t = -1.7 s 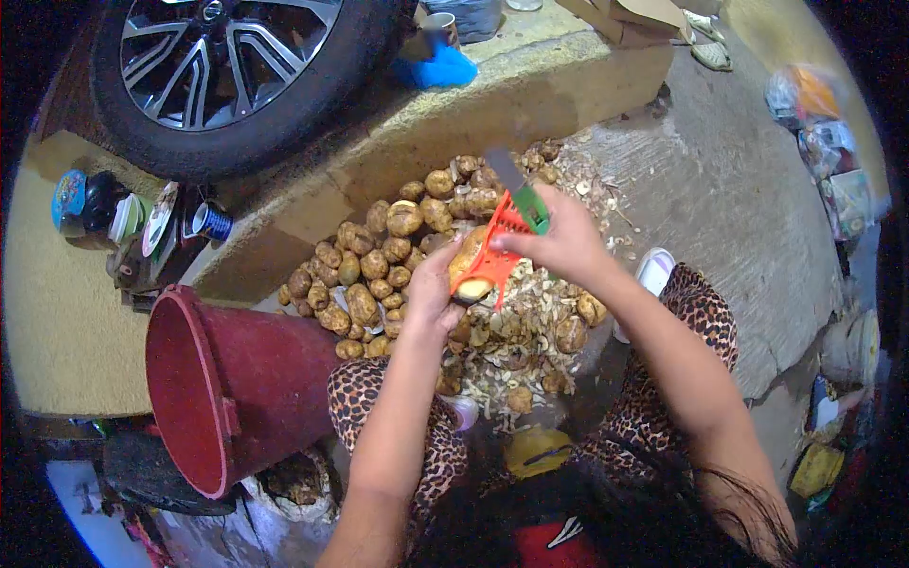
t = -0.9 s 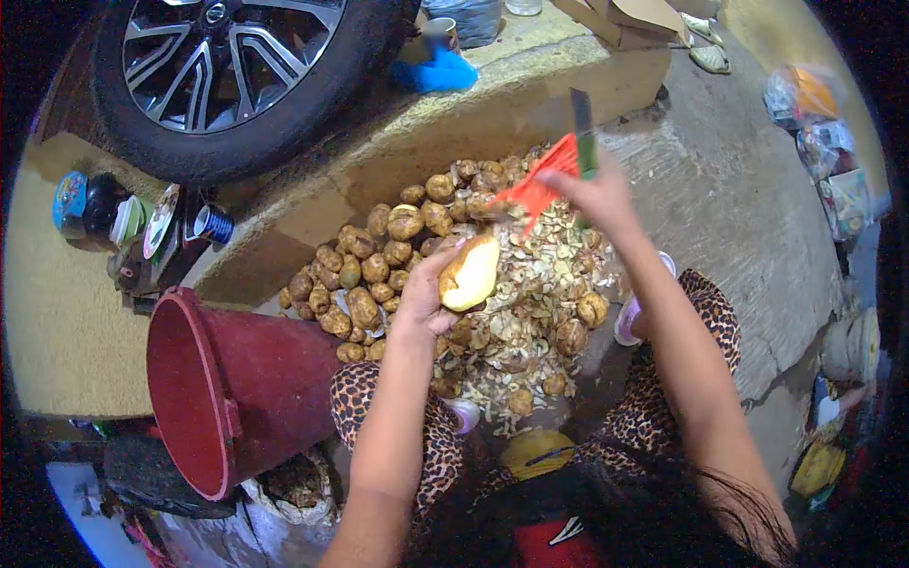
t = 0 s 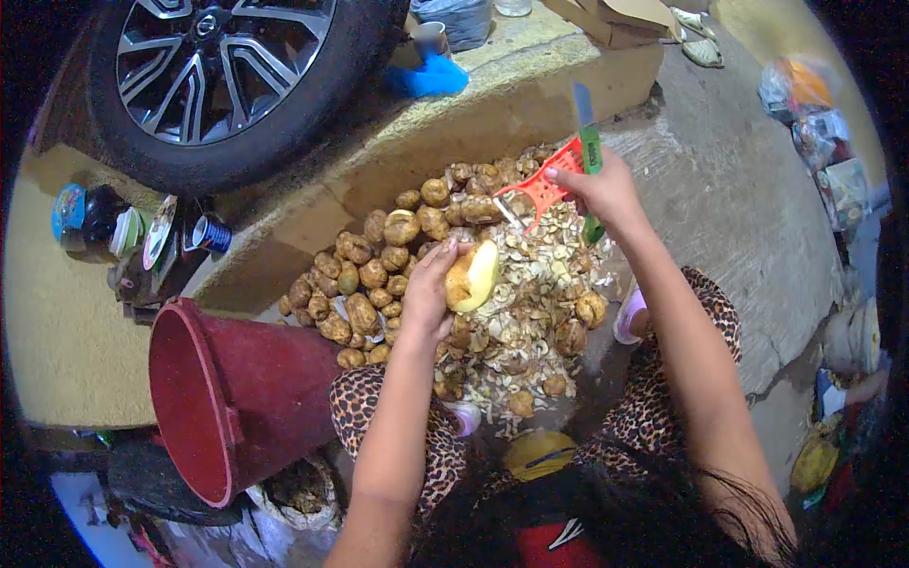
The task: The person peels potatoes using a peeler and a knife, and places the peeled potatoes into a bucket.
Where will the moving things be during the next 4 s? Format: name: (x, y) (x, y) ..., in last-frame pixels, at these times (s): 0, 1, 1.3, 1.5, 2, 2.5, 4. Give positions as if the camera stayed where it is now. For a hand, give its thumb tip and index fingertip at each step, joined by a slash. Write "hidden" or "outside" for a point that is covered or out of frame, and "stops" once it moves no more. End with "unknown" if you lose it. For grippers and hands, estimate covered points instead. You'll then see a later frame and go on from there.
large pear-shaped potato: (472, 277) (480, 266) (485, 274) (471, 272) (477, 267) (471, 255) (456, 259)
orange plastic peeler: (543, 187) (498, 246) (500, 250) (557, 174) (501, 244) (495, 236) (525, 300)
green-handled knife: (589, 149) (520, 188) (523, 191) (605, 136) (534, 190) (522, 215) (503, 263)
left hand: (449, 240)/(472, 245) (467, 237)/(485, 230) (482, 243)/(500, 237) (458, 245)/(479, 239) (458, 241)/(483, 234) (451, 228)/(476, 223) (431, 235)/(455, 231)
right hand: (550, 175)/(570, 172) (501, 231)/(514, 199) (508, 238)/(516, 199) (559, 164)/(577, 157) (500, 231)/(521, 210) (514, 228)/(532, 197) (524, 285)/(515, 254)

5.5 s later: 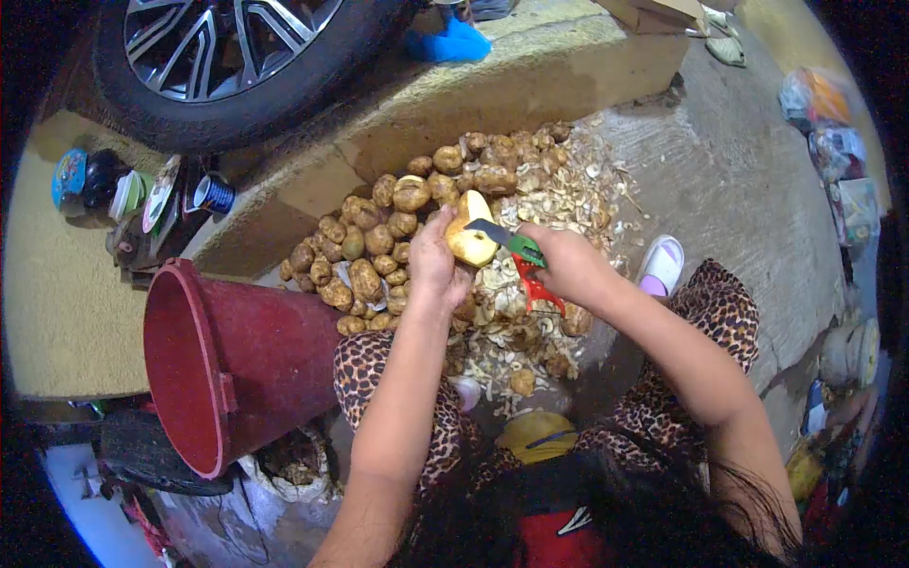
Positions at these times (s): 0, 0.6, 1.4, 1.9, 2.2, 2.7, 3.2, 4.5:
large pear-shaped potato: (472, 231) (472, 230) (458, 222) (460, 219) (463, 223) (468, 224) (465, 224) (472, 212)
orange plastic peeler: (535, 284) (536, 281) (516, 263) (519, 257) (523, 255) (510, 226) (512, 259) (512, 265)
green-handled knife: (513, 243) (510, 243) (490, 236) (497, 234) stops
right hand: (538, 270)/(525, 245) (535, 268)/(520, 241) (525, 245)/(503, 228) (528, 250)/(514, 233) (535, 251)/(517, 233) (531, 232)/(522, 221) (517, 253)/(514, 237) (517, 259)/(516, 242)

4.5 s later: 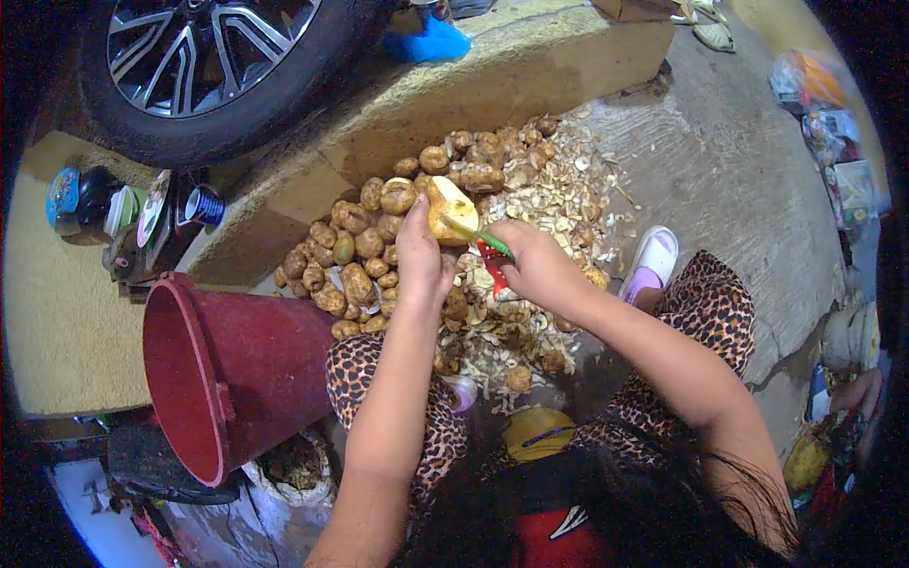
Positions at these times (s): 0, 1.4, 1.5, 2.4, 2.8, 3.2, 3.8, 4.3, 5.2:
large pear-shaped potato: (450, 213) (476, 228) (479, 230) (496, 239) (487, 251) (485, 249) (492, 249) (495, 240) (481, 245)
orange plastic peeler: (494, 264) (513, 207) (507, 210) (544, 170) (524, 195) (510, 221) (570, 150) (542, 183) (562, 160)
green-handled knife: (483, 237) (566, 143) (552, 145) (594, 119) (567, 136) (553, 152) (618, 108) (586, 123) (621, 115)
left hand: (419, 194)/(442, 190) (456, 200)/(479, 195) (460, 200)/(482, 195) (479, 208)/(507, 207) (473, 211)/(499, 211) (472, 205)/(498, 203) (477, 213)/(505, 216) (479, 199)/(508, 198) (461, 208)/(487, 212)
right hand: (499, 259)/(497, 241) (521, 183)/(539, 168) (512, 185)/(529, 167) (563, 143)/(582, 122) (534, 172)/(555, 157) (516, 192)/(533, 173) (581, 126)/(596, 118) (553, 159)/(568, 135) (577, 139)/(597, 133)

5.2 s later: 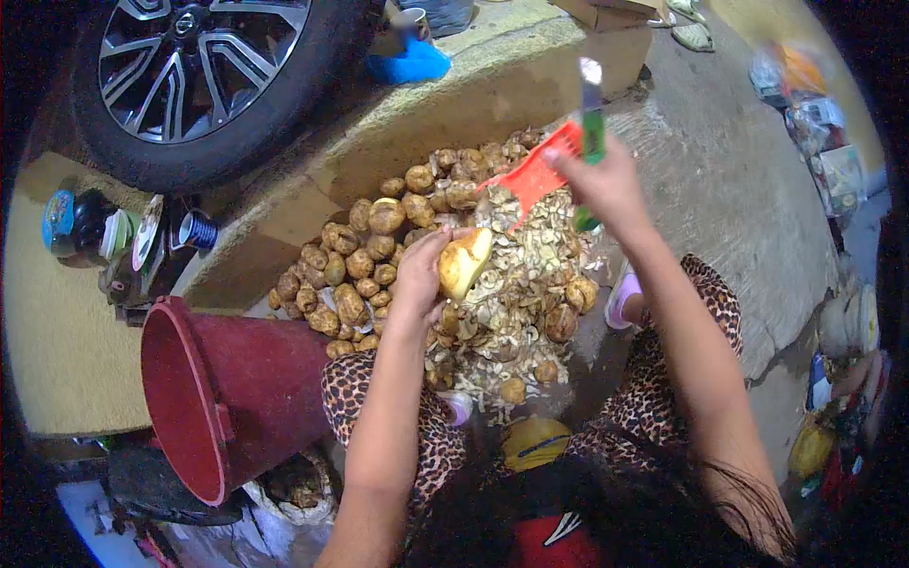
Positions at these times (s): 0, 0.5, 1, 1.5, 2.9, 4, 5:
orange plastic peeler: (537, 176) (557, 152) (529, 178) (523, 186) (495, 213) (496, 215) (486, 240)
green-handled knife: (592, 128) (595, 113) (549, 174) (578, 142) (530, 155) (535, 156) (514, 175)
right hand: (550, 155)/(571, 147) (565, 139)/(589, 124) (541, 174)/(559, 153) (536, 167)/(555, 159) (503, 197)/(528, 173) (495, 208)/(513, 178) (491, 226)/(507, 194)

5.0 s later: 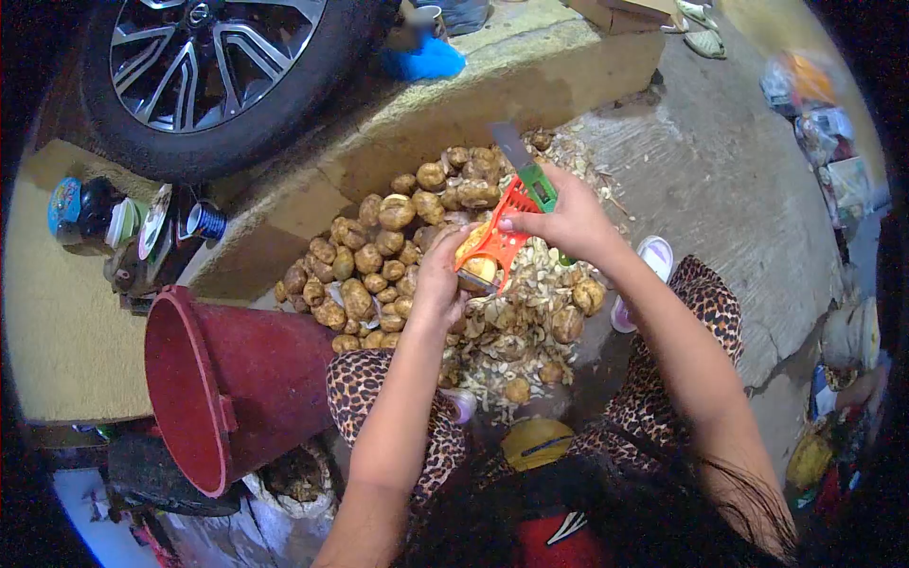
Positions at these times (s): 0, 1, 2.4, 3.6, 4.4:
large pear-shaped potato: (479, 258) (476, 261) (475, 260) (468, 264) (466, 282)
orange plastic peeler: (500, 239) (525, 193) (527, 198) (525, 195) (546, 178)
green-handled knife: (530, 175) (563, 142) (579, 147) (561, 148) (585, 130)
left hand: (462, 226)/(479, 221) (461, 226)/(487, 229) (458, 222)/(481, 226) (435, 222)/(473, 236) (456, 242)/(468, 242)
right hand: (506, 225)/(522, 193) (540, 169)/(564, 149) (529, 191)/(548, 160) (534, 186)/(557, 174) (548, 169)/(572, 162)

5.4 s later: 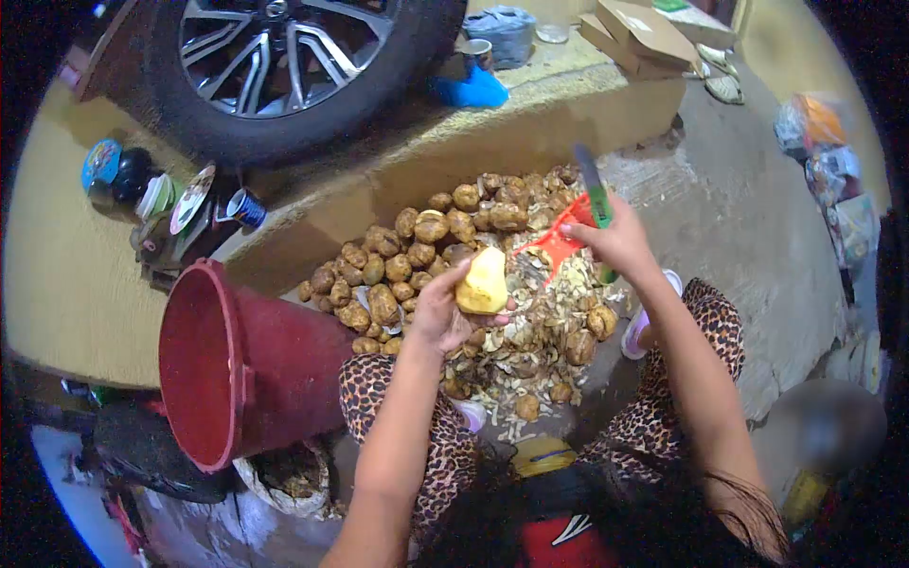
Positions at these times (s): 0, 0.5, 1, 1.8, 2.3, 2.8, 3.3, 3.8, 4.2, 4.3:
large pear-shaped potato: (481, 284) (487, 368) (493, 379) (492, 354) (500, 365) (511, 374) (193, 363) hidden hidden hidden
orange plastic peeler: (564, 236) (556, 272) (547, 322) (517, 348) (520, 346) (569, 279) (581, 276) (558, 293) (575, 298) (573, 303)
green-handled knife: (596, 199) (586, 227) (596, 275) (543, 304) (545, 295) (588, 259) (615, 236) (577, 256) (592, 269) (588, 275)
left hand: (461, 259)/(493, 256) (467, 335)/(502, 331) (485, 355)/(507, 353) (481, 329)/(503, 330) (493, 336)/(514, 335) (512, 348)/(523, 346) (203, 357)/(175, 345) (354, 286)/(339, 270) (437, 318)/(421, 319) (442, 314)/(419, 314)
right hand: (566, 228)/(584, 218) (553, 271)/(568, 246) (548, 319)/(566, 299) (517, 342)/(540, 313) (532, 324)/(546, 297) (574, 275)/(589, 251) (593, 263)/(612, 246) (570, 280)/(585, 259) (591, 288)/(597, 270) (589, 293)/(594, 275)

